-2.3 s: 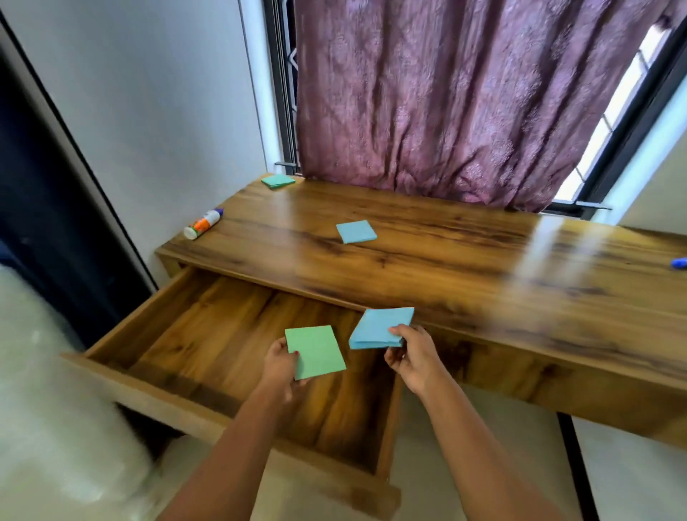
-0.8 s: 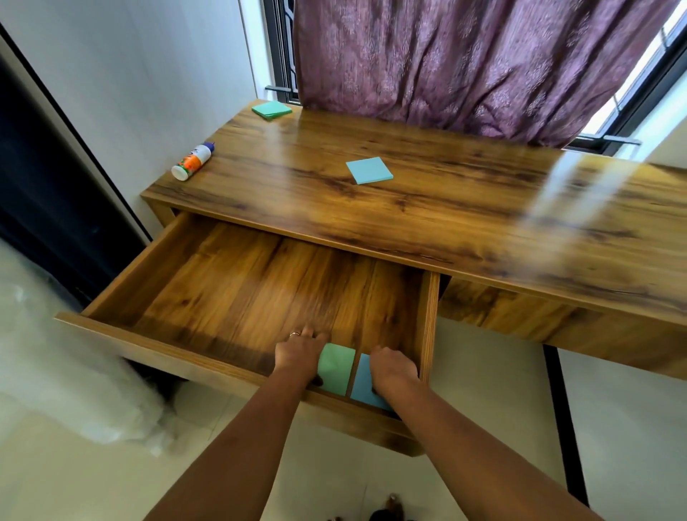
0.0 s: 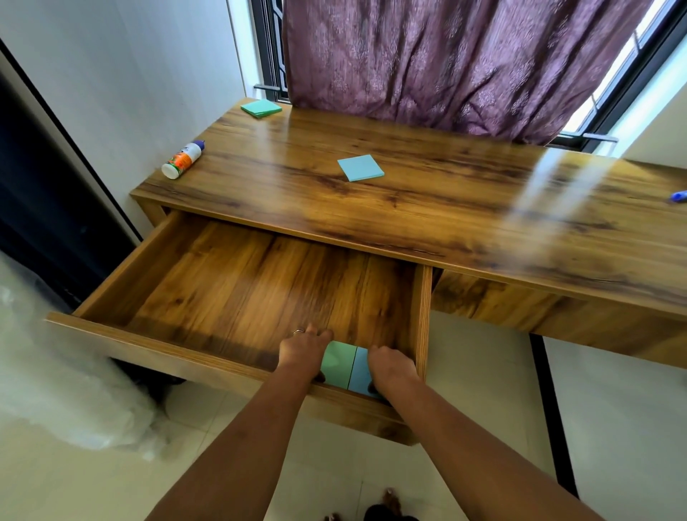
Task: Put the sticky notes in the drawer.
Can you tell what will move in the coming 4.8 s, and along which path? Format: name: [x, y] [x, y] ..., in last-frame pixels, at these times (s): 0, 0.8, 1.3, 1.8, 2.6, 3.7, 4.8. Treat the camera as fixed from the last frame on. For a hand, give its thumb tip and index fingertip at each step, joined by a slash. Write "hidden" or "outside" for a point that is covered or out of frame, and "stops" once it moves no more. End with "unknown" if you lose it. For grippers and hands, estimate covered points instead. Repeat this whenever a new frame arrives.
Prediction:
green sticky note pad: [261, 107] [261, 107] [261, 107] [261, 107] [261, 107] [267, 130] [276, 183]
blue and pink sticky note pad: [361, 168] [361, 168] [361, 168] [355, 166] [295, 152] [302, 134] [315, 201]
left hand: [320, 380]/[326, 335] [303, 326]/[294, 280] [304, 204]/[298, 179] [316, 187]/[311, 172] [268, 136]/[266, 125] [272, 150]/[270, 132] [267, 179]/[262, 170]
right hand: [378, 379]/[376, 356] [321, 283]/[327, 280] [346, 193]/[359, 183] [343, 174]/[378, 162] [305, 149]/[318, 138] [309, 139]/[308, 132] [317, 208]/[323, 197]

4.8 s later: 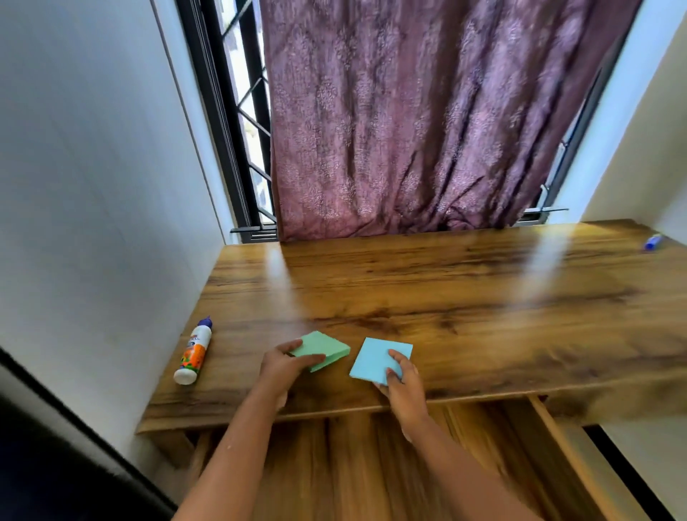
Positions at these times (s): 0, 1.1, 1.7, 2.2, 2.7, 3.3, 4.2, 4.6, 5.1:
green sticky note pad: [321, 349] [457, 459] [446, 484] [463, 498] [462, 493] [472, 503] [468, 507] [475, 498] [475, 498]
blue and pink sticky note pad: [381, 361] [526, 481] [525, 491] [527, 498] stops
left hand: [329, 358]/[307, 343] [445, 520]/[471, 454] outside/[497, 476] outside/[458, 470] [480, 515]/[447, 461] outside/[451, 473] outside outside outside
right hand: [388, 369]/[387, 352] outside/[525, 497] outside/[507, 496] outside/[510, 507] outside/[519, 516] outside/[516, 517] outside outside outside/[453, 485]

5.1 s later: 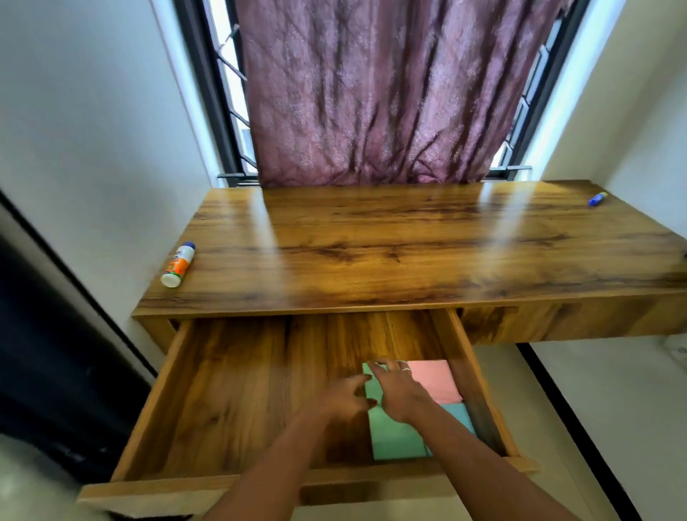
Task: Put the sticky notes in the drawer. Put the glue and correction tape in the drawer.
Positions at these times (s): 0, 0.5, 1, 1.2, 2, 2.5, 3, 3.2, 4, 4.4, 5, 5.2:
white and orange glue bottle: [178, 264] [178, 264] [176, 258] [182, 261] [470, 292] [520, 255] [541, 228] [556, 218] [559, 212] [544, 216] [459, 274] [453, 297]
blue glue stick with yellow cap: [597, 199] [597, 199] [597, 199] [597, 199] [597, 199] [597, 199] [597, 199] [597, 199] [582, 201] [574, 203] [510, 269] [506, 293]
left hand: [377, 407]/[377, 383] [211, 302]/[208, 296] [190, 260]/[171, 246] [188, 265]/[175, 245] [478, 279]/[463, 278] [543, 253]/[519, 251] [558, 223]/[537, 222] [574, 214]/[553, 214] [573, 206]/[556, 207] [553, 203]/[544, 210] [466, 257]/[465, 271] [463, 282]/[457, 296]
right hand: [382, 395]/[369, 358] [271, 332]/[252, 304] [233, 284]/[228, 261] [254, 283]/[251, 261] [537, 339]/[538, 304] [603, 290]/[595, 265] [617, 237]/[608, 225] [618, 221]/[608, 210] [604, 198]/[597, 198] [575, 198]/[577, 197] [510, 257]/[515, 258] [506, 286]/[510, 279]

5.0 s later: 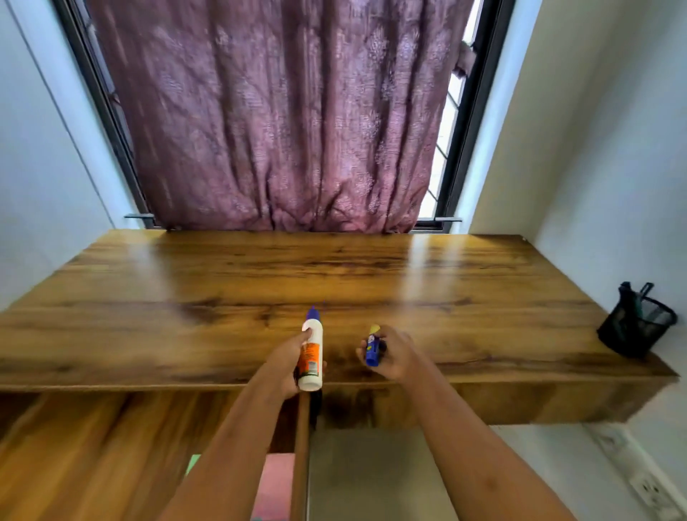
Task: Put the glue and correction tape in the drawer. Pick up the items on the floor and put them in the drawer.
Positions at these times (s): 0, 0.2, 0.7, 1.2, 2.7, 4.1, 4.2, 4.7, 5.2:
white and orange glue bottle: [311, 351] [288, 384] [127, 516] outside outside hidden hidden hidden hidden
blue glue stick with yellow cap: [372, 347] [348, 382] outside outside outside hidden hidden hidden hidden
left hand: [315, 331]/[320, 347] [293, 367]/[297, 381] [134, 494]/[137, 499] outside/[38, 508] outside/[71, 501] unknown
right hand: [373, 333]/[372, 337] [348, 374]/[347, 368] [240, 520]/[247, 494] outside/[131, 500] outside/[140, 505] unknown

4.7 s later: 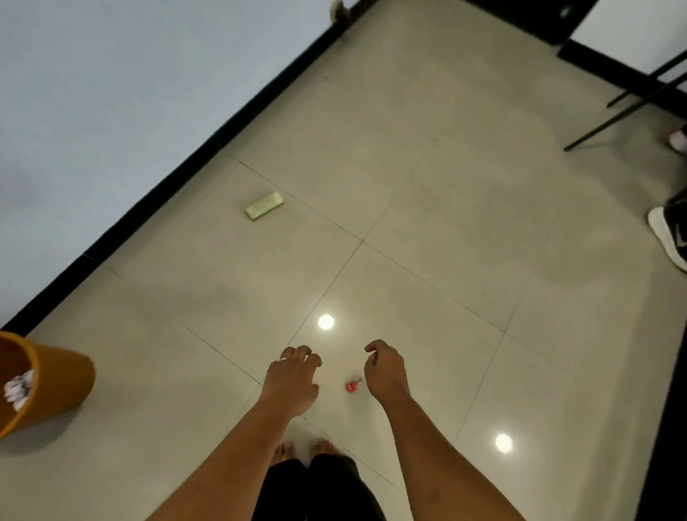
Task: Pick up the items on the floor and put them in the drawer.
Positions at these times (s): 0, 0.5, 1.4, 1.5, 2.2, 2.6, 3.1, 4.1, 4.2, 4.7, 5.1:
small red keychain: [352, 386] [352, 384] [224, 311] [201, 298] [197, 212] [220, 221] [204, 209] outside outside hidden hidden
pale yellow plastic case: [264, 205] [264, 205] [264, 205] [264, 205] [264, 205] [260, 210] [243, 197] outside outside hidden hidden
left hand: [315, 380]/[320, 357] [321, 381]/[329, 368] [240, 306]/[242, 304] [200, 286]/[203, 281] [195, 210]/[199, 202] [216, 221]/[220, 212] [203, 211]/[203, 202] outside outside unknown
right hand: [378, 362]/[365, 350] [356, 388]/[360, 382] [239, 320]/[237, 308] [203, 302]/[203, 281] [248, 191]/[242, 184] [263, 205]/[255, 192] [238, 201]/[244, 190] outside unknown

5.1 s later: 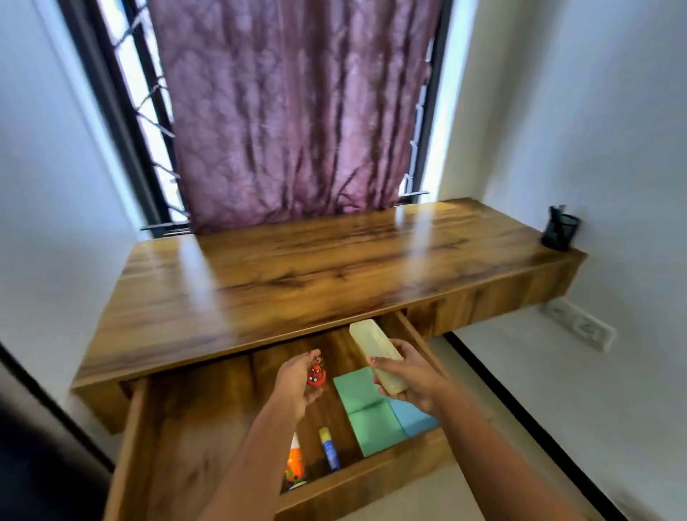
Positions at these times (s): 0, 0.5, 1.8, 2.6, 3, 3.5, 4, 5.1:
small red keychain: [317, 375] [293, 379] [246, 406] [169, 452] [180, 449] [268, 398] [305, 388] [306, 390]
pale yellow plastic case: [379, 356] [353, 356] [289, 371] [203, 480] stops
left hand: [316, 355]/[321, 351] [291, 362]/[296, 361] [238, 401]/[241, 387] [167, 460]/[176, 424] [180, 455]/[185, 422] [270, 405]/[272, 375] [283, 391]/[301, 366] [273, 400]/[287, 367]
right hand: [367, 367]/[379, 350] [350, 371]/[359, 349] [303, 379]/[291, 358] [213, 485]/[212, 452] [211, 466]/[213, 436] [270, 391]/[267, 372] [311, 382]/[306, 365] [322, 384]/[316, 366]

